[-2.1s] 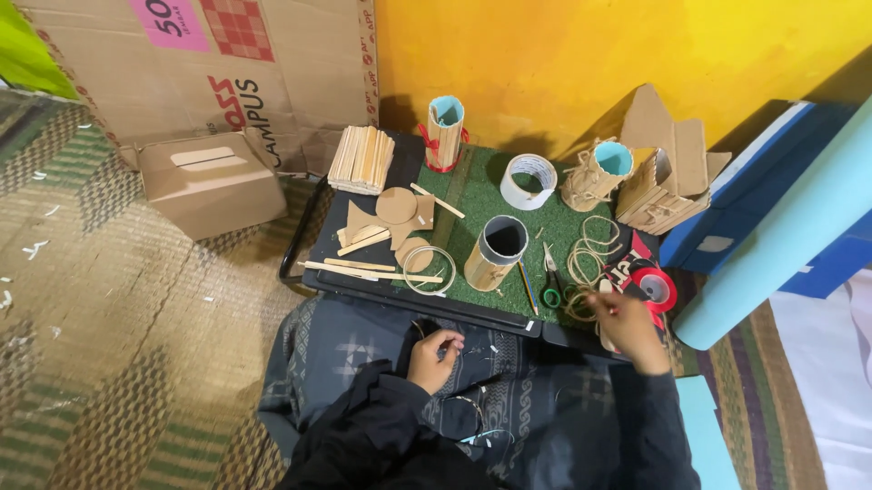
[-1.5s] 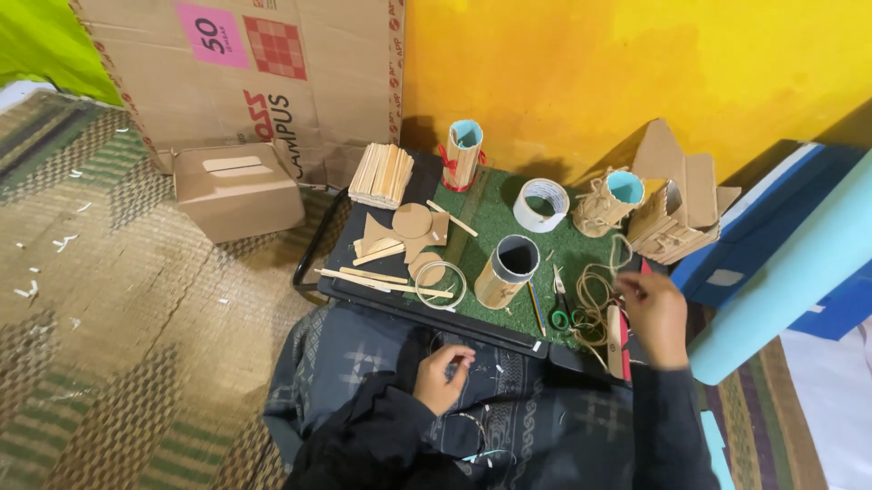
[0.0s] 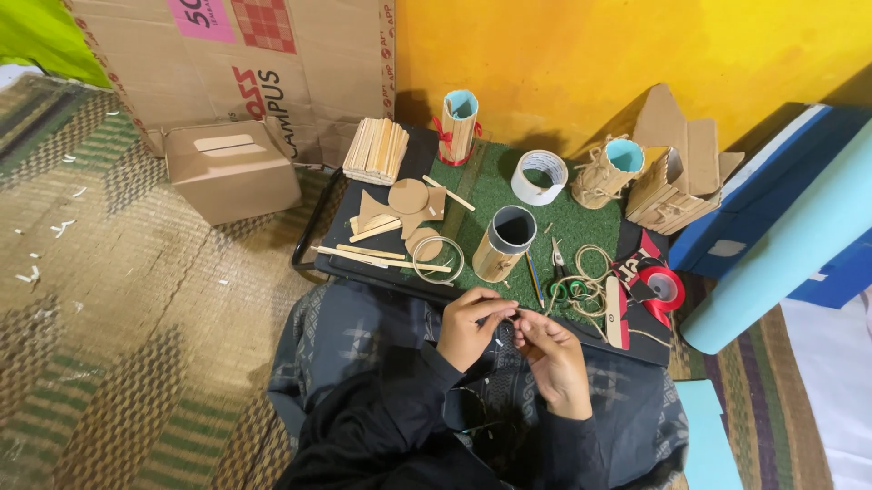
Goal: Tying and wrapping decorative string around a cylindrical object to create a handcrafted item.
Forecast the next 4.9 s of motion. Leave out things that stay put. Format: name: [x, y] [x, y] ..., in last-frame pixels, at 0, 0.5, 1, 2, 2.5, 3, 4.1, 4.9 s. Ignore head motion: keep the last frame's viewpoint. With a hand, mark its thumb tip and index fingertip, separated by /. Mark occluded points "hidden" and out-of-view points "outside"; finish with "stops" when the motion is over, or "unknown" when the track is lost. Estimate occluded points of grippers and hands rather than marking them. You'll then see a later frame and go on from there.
jute twine: [579, 293] [577, 289] [572, 281] [580, 284] [604, 283] [606, 280] [595, 284] [593, 306]
left hand: [506, 313]/[514, 303] [505, 311]/[513, 305] [503, 323]/[519, 310] [492, 265]/[480, 251] [502, 260]/[491, 199] [504, 258]/[492, 200] [503, 257]/[494, 202] [505, 256]/[494, 214]
right hand: [529, 325]/[520, 314] [537, 330]/[525, 336] [514, 323]/[519, 319] [506, 276]/[508, 274] [508, 267]/[509, 267] [508, 267]/[509, 267] [509, 269]/[516, 268] [509, 260]/[522, 266]

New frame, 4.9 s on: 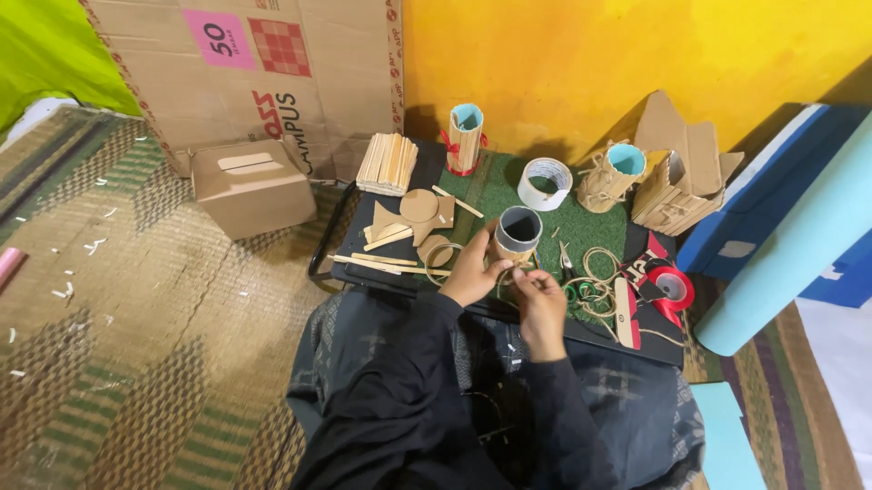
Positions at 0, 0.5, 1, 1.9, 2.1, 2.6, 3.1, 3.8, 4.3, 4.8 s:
jute twine: [589, 291] [544, 301] [564, 274] [564, 274] [564, 274] [564, 274] [571, 292] [571, 273] [568, 274] [574, 269]
green-handled scissors: [570, 279] [570, 279] [562, 254] [568, 259] [567, 266] [566, 270] [603, 274] [528, 315] [530, 305] [529, 299]
left hand: [513, 263]/[501, 222] [513, 279]/[490, 261] [524, 293]/[516, 288] [580, 310]/[572, 304] [578, 312]/[572, 309] [562, 324]/[561, 322] [505, 280]/[500, 272] [496, 271]/[496, 270] stops
right hand: [518, 266]/[531, 272] [573, 281]/[580, 273] [571, 263]/[591, 264] [574, 283]/[585, 281] [573, 282]/[581, 277] [570, 297]/[582, 280] [593, 286]/[603, 259] [526, 334]/[525, 317] [529, 324]/[528, 303] [529, 316]/[524, 294]

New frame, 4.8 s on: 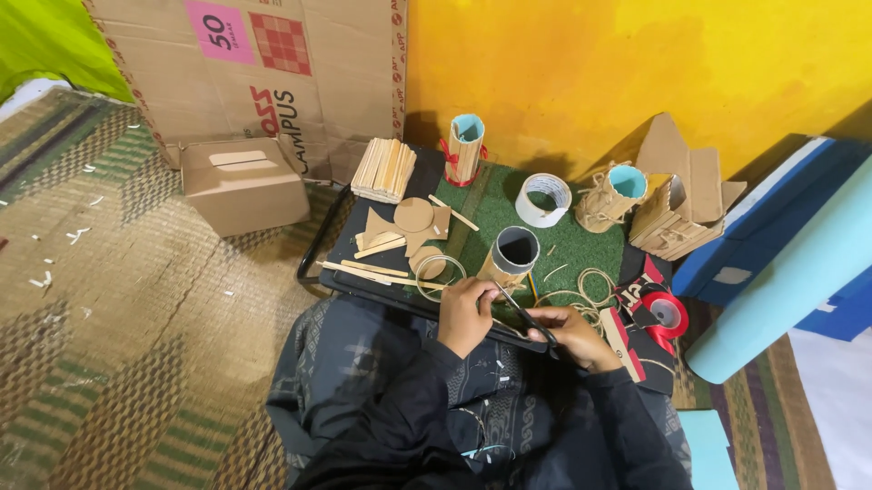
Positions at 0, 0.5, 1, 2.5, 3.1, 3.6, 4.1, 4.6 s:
stick-covered cylinder with grey rim: [510, 261] [510, 261] [510, 261] [509, 268] [508, 280] stops
green-handled scissors: [529, 320] [527, 319] [529, 317] [566, 280] stops
left hand: [498, 291]/[498, 294] [498, 288]/[500, 291] [499, 292]/[502, 297] [520, 285]/[493, 227] [504, 280]/[479, 249] [506, 277]/[483, 259] [506, 277]/[477, 260] [503, 273]/[476, 261]
right hand: [527, 336]/[523, 312] [524, 334]/[520, 312] [527, 326]/[520, 307] [555, 283]/[559, 268] [523, 293]/[529, 285] [508, 283]/[520, 276] [517, 282]/[521, 278] [510, 269]/[522, 273]

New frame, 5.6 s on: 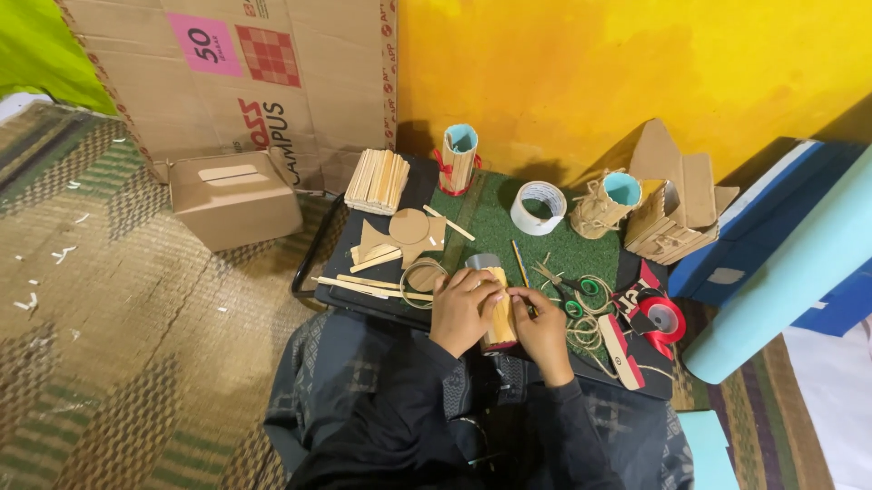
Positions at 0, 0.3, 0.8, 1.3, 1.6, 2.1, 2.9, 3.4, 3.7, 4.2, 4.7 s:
thin white tape roll: [424, 284] [424, 284] [424, 284] [424, 284] [424, 284] [425, 287] [426, 284] [439, 283] [453, 297] [468, 355] [474, 370]
left hand: [503, 293]/[501, 291] [498, 293]/[498, 291] [493, 295]/[495, 294] [484, 314]/[476, 290] [479, 312]/[481, 300] [420, 311]/[425, 315] [419, 305]/[430, 302] [420, 301]/[420, 295] [441, 325]/[438, 313] [460, 357]/[463, 344] [480, 414]/[477, 378]
right hand: [516, 301]/[507, 294] [511, 291]/[508, 288] [508, 299]/[509, 289] [500, 334]/[514, 306] [488, 343]/[514, 312] [510, 355]/[533, 324] [522, 369]/[533, 349] [531, 403]/[536, 386] [513, 387]/[519, 372] [467, 399]/[480, 378] [499, 406]/[497, 368]

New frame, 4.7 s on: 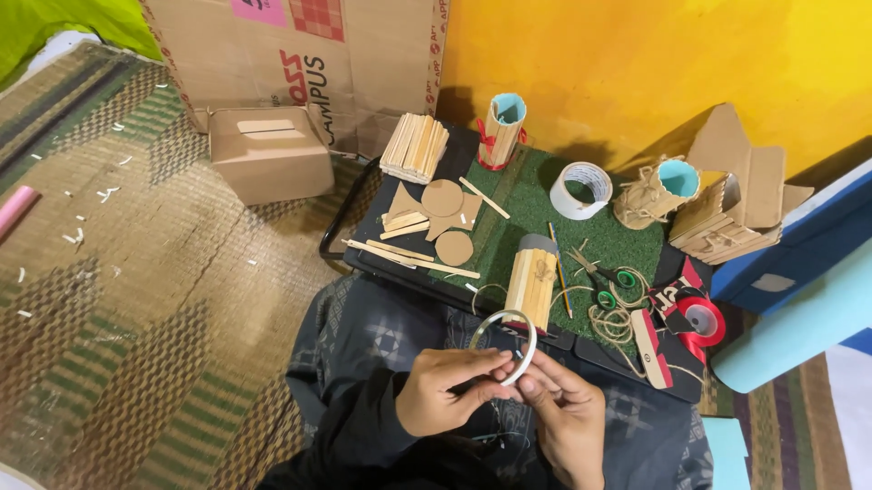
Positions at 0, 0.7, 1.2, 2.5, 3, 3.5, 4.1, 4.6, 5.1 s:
thin white tape roll: [503, 347] [500, 353] [490, 352] [520, 355] [519, 359] [506, 365] [502, 361] [503, 381] [500, 363]
left hand: [507, 392]/[508, 356] [503, 396]/[504, 387] [494, 396]/[508, 378] [527, 402]/[527, 381] [510, 405]/[528, 395] [498, 409]/[520, 397] [502, 405]/[513, 390] [507, 418]/[481, 385] [499, 398]/[502, 397]
right hand: [524, 385]/[525, 347] [506, 395]/[511, 387] [504, 399]/[506, 389] [537, 397]/[549, 387] [538, 401]/[554, 383] [532, 403]/[540, 389] [535, 399]/[534, 377] [520, 403]/[526, 360] [525, 394]/[544, 371]

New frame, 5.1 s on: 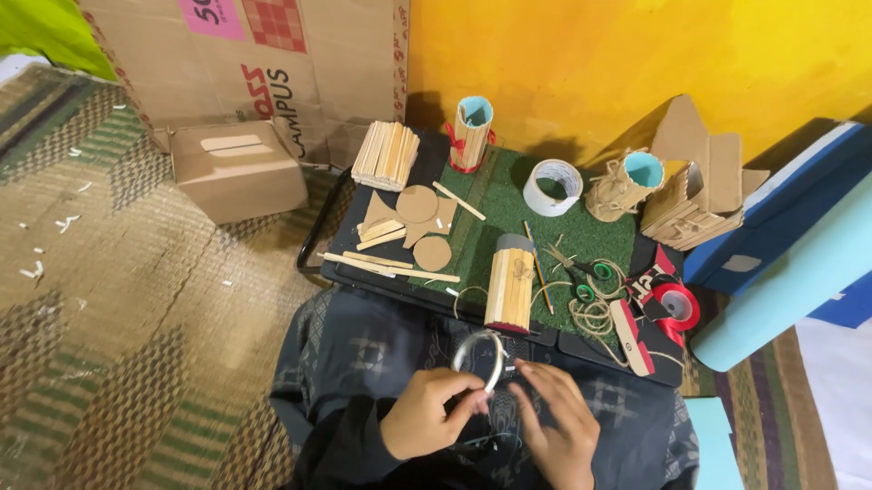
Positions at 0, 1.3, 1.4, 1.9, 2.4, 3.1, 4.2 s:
thin white tape roll: [478, 363] [471, 362] [470, 359] [423, 255] stops
left hand: [481, 399]/[483, 397] [477, 397]/[481, 389] [480, 392]/[481, 385] [441, 285]/[446, 273] [474, 278]/[472, 265] [531, 278]/[533, 270] [527, 295]/[504, 263]
right hand: [506, 392]/[522, 368] [486, 399]/[489, 387] [484, 395]/[486, 384] [573, 330]/[581, 326] [560, 308]/[561, 303] [533, 315]/[555, 283] [559, 297]/[548, 297]

